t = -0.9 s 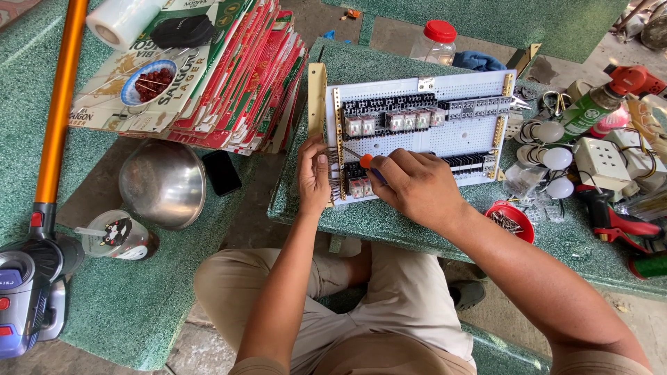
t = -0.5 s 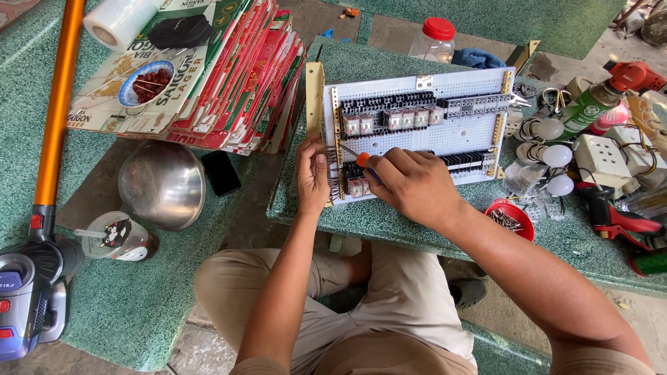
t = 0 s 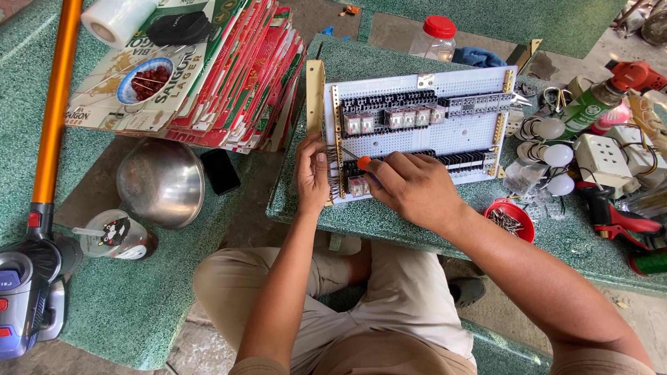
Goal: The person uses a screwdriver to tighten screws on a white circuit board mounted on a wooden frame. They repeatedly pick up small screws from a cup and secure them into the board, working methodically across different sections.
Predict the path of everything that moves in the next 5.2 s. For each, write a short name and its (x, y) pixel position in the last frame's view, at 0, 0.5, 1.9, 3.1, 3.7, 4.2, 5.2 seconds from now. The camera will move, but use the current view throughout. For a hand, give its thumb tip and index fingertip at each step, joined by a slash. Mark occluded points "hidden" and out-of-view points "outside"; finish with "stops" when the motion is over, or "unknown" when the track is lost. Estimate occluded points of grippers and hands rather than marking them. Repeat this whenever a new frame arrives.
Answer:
orange and blue screwdriver: (366, 165) (365, 164) (358, 162) hidden hidden (607, 182) (544, 209)
left hand: (320, 152)/(325, 144) (320, 152)/(325, 145) (320, 153)/(325, 145) (318, 155)/(324, 144) (323, 156)/(322, 143) (332, 158)/(322, 147) (298, 157)/(298, 149)
right hand: (369, 172)/(374, 168) (369, 172)/(374, 169) (352, 181)/(359, 156) (363, 175)/(359, 157) (391, 164)/(397, 150) (596, 196)/(593, 178) (534, 212)/(533, 213)

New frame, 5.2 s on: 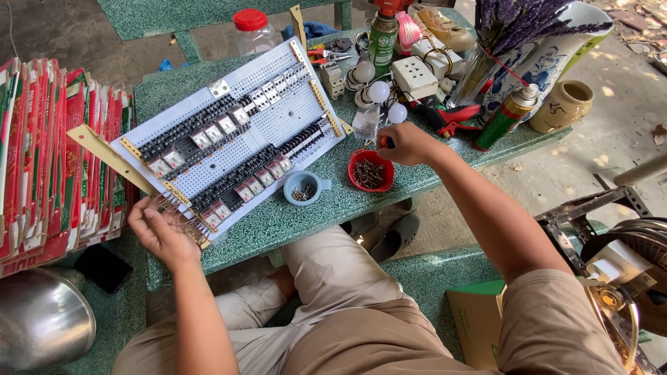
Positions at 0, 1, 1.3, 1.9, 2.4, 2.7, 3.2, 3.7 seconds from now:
orange and blue screwdriver: (384, 143) (344, 195) (330, 215) (323, 230) (321, 232) (316, 236) (295, 242) (311, 231)
long thin metal screw: hidden (294, 186) (286, 212) (273, 220) (280, 242) (284, 257) (261, 262) hidden
left hand: (146, 217)/(144, 209) (264, 220)/(257, 198) (273, 219)/(273, 208) (266, 227)/(268, 221) (270, 246)/(275, 238) (268, 259)/(278, 265) (251, 265)/(253, 266) (197, 236)/(200, 231)
right hand: (378, 150)/(379, 150) (312, 185)/(312, 185) (300, 202)/(298, 205) (292, 230)/(288, 226) (287, 239)/(292, 240) (288, 249)/(293, 251) (272, 257)/(279, 261) (286, 241)/(284, 239)

